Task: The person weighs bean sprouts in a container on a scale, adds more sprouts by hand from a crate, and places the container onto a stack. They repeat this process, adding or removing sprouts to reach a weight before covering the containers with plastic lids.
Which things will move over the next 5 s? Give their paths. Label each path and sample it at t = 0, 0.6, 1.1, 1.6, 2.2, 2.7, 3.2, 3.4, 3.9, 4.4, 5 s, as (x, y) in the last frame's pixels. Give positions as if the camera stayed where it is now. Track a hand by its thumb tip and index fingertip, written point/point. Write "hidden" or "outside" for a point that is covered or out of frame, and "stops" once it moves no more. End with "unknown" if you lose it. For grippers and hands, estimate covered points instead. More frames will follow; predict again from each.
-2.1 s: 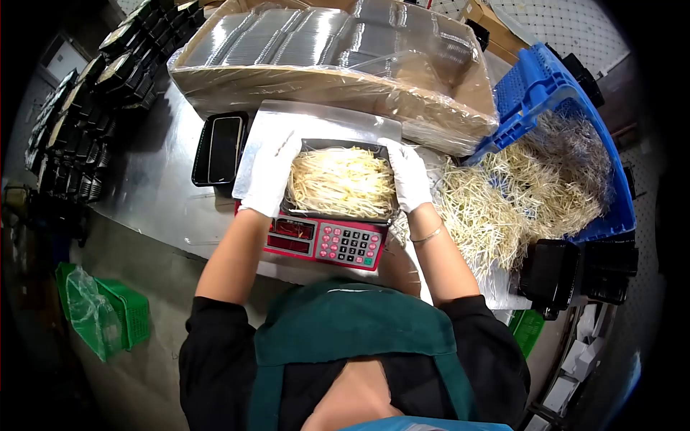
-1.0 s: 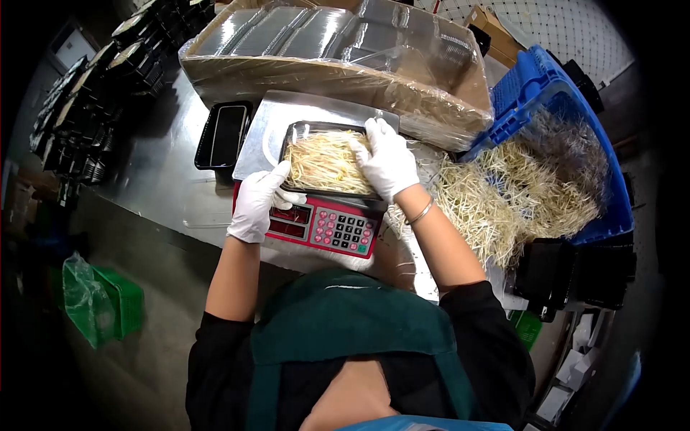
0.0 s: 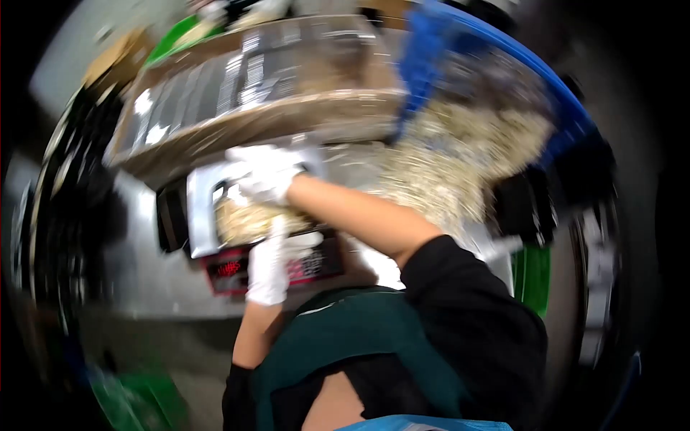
black tray of bean sprouts with clear lid: (262, 210) (244, 199) (161, 259) (51, 192) hidden hidden hidden hidden hidden hidden hidden
black plastic tray: hidden (526, 205) (582, 188) (243, 185) stops
bunch of bean sprouts: hidden hidden hidden hidden hidden hidden (418, 159) (427, 198) (443, 178) (411, 179) (418, 159)
left hand: (278, 220)/(305, 236) (248, 224)/(257, 230) (155, 281)/(167, 281) (53, 195)/(59, 197) (58, 173)/(57, 168) (178, 251)/(184, 248) (409, 212)/(398, 192) (427, 212)/(433, 167) (400, 201)/(394, 184) (395, 188)/(395, 165) (398, 170)/(388, 157)
right hand: (229, 176)/(238, 164) (532, 241)/(542, 231) (592, 238)/(595, 223) (256, 236)/(246, 197) (371, 258)/(408, 238) (418, 183)/(446, 142) (431, 176)/(425, 163) (426, 208)/(421, 190) (484, 180)/(473, 161) (468, 169)/(470, 143) (449, 177)/(446, 159)

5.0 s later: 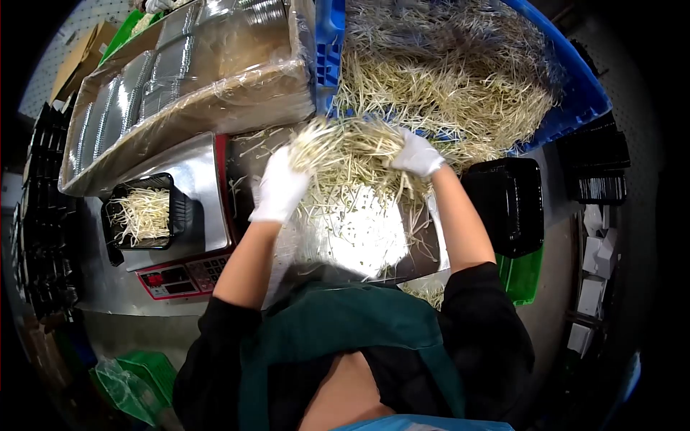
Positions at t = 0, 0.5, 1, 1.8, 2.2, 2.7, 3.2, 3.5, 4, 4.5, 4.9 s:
black plastic tray: (146, 213) (146, 213) (146, 213) (146, 213) (146, 213) (146, 213) (146, 213) (146, 213) (146, 213) (146, 213) (161, 195)
bunch of bean sprouts: (343, 145) (341, 178) (336, 231) (358, 202) (348, 231) (356, 218) (341, 189) (375, 168) (328, 216) (323, 206) (346, 204)
left hand: (309, 166)/(300, 148) (299, 199)/(286, 168) (319, 237)/(338, 211) (337, 224)/(341, 170) (321, 234)/(345, 206) (335, 225)/(318, 169) (312, 204)/(309, 163) (294, 231)/(305, 198) (328, 268)/(335, 255) (96, 242)/(104, 224) (135, 219)/(120, 191)
right hand: (389, 166)/(392, 138) (387, 194)/(387, 147) (332, 239)/(313, 194) (403, 46)/(402, 23) (361, 148)/(366, 137) (332, 192)/(343, 173) (360, 200)/(353, 150) (408, 171)/(396, 129) (297, 211)/(300, 171) (320, 223)/(330, 179) (328, 206)/(333, 179)

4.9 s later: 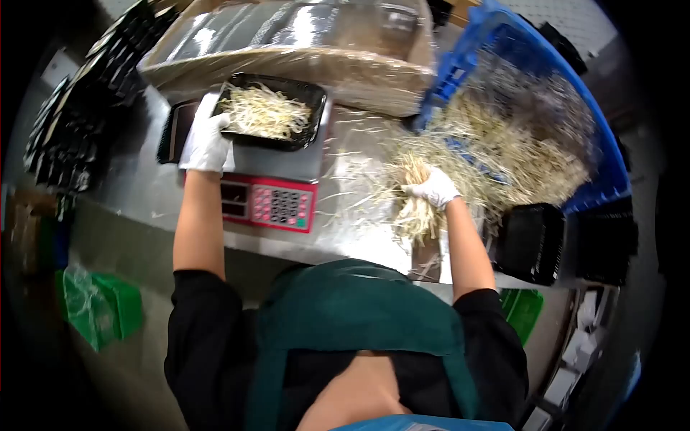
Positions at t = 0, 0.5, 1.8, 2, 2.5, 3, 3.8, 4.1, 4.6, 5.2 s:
black plastic tray: (270, 111) (340, 137) (275, 139) (276, 140) (275, 138) (265, 137) (272, 136) (267, 139) (249, 135) (251, 130)
bunch of bean sprouts: (416, 196) (352, 129) (292, 138) (292, 139) (290, 139) (265, 137) (285, 135) (282, 136) (257, 133) (280, 138)
left hand: (230, 118)/(226, 89) (332, 151)/(307, 107) (295, 159)/(283, 101) (294, 158)/(284, 102) (289, 158)/(283, 103) (217, 121)/(206, 85) (284, 152)/(283, 100) (282, 161)/(281, 105) (253, 144)/(241, 90) (271, 172)/(263, 87)
right hand: (404, 191)/(410, 174) (342, 126)/(349, 117) (400, 154)/(407, 134) (388, 211)/(405, 176) (343, 235)/(340, 220) (399, 210)/(437, 205) (311, 151)/(301, 104) (375, 141)/(370, 124) (306, 129)/(328, 86) (322, 33)/(336, 24)

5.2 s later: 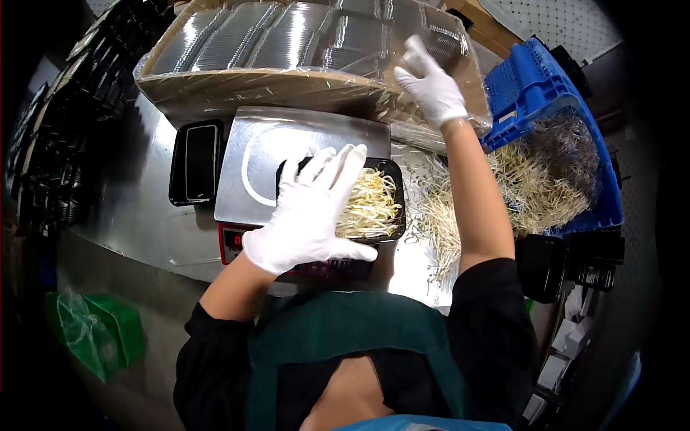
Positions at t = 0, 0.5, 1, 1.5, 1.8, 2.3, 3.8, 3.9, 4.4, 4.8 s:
black plastic tray: (341, 201) (327, 243) (340, 198) (333, 187) (333, 188) (331, 196) hidden (99, 148) stops
clear plastic lid: (423, 54) (361, 234) (340, 197) (332, 185) (333, 186) (330, 196) hidden (98, 146) stops
bunch of bean sprouts: (360, 201) (336, 193) (336, 193) (336, 193) (336, 193) (332, 190) hidden (97, 146) hidden hidden
left hand: (371, 255)/(357, 149) (273, 206)/(287, 163) (299, 157)/(301, 152) (288, 140)/(293, 140) (289, 144)/(292, 140) (278, 201)/(294, 212) unknown
right hand: (400, 70)/(408, 58) (448, 240)/(472, 177) (384, 162)/(383, 162) (377, 147)/(371, 149) (374, 146)/(373, 154) (382, 220)/(373, 238) unknown

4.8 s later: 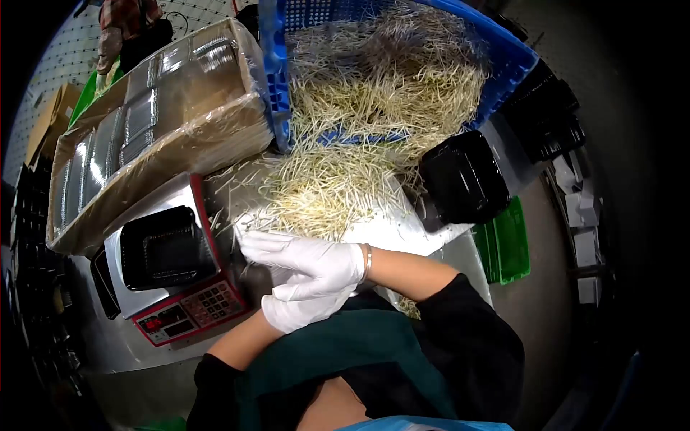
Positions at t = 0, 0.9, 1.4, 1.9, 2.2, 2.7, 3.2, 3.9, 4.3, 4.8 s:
black plastic tray: (165, 249) (165, 249) (165, 249) (165, 249) (165, 249) (165, 249) (165, 249) (165, 249) (175, 234) (173, 250)
bunch of bean sprouts: hidden (385, 43) (330, 165) (313, 212) (312, 208) (321, 204) (304, 212) (303, 213) (340, 214) (187, 224)
left hand: (340, 279)/(343, 254) (288, 259)/(259, 235) (278, 260)/(259, 232) (321, 246)/(289, 184) (305, 238)/(285, 180) (275, 226)/(276, 197) (293, 290)/(280, 250) (131, 321)/(147, 303) (148, 254)/(140, 232) (187, 264)/(150, 242)
right hand: (279, 298)/(245, 243) (398, 46)/(387, 25) (307, 173)/(308, 169) (322, 234)/(314, 180) (331, 221)/(313, 170) (362, 181)/(338, 161) (308, 206)/(318, 156) (299, 233)/(302, 181) (320, 209)/(313, 189) (174, 235)/(172, 224)

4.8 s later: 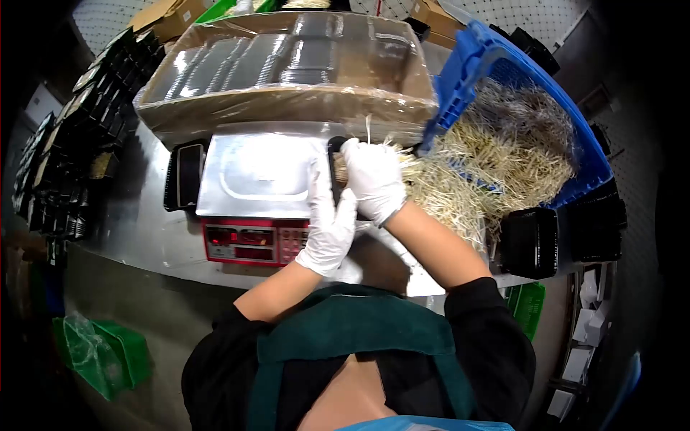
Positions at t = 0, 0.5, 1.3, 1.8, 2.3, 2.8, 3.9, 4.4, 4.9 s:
black plastic tray: (356, 178) (309, 187) (312, 188) (305, 188) (304, 189) (301, 178) (290, 182) (304, 183) (305, 185)
clear plastic lid: hidden hidden hidden hidden hidden (306, 71) (316, 152) (301, 179) (302, 182)
bunch of bean sprouts: (372, 165) (313, 189) (304, 190) (315, 186) (317, 188) (316, 175) (297, 185) stops
left hand: (351, 196)/(323, 158) (327, 203)/(304, 138) (251, 180)/(241, 147) (321, 204)/(296, 146) (317, 206)/(313, 167) (320, 202)/(312, 150) (219, 157)/(224, 136) (253, 137)/(256, 127) (262, 148)/(267, 143)
right hand: (345, 167)/(350, 157) (307, 215)/(303, 161) (348, 180)/(342, 167) (355, 154)/(350, 126) (314, 180)/(324, 149) (307, 83)/(315, 71) (403, 119)/(406, 92) (346, 145)/(340, 143) (344, 149)/(341, 155)

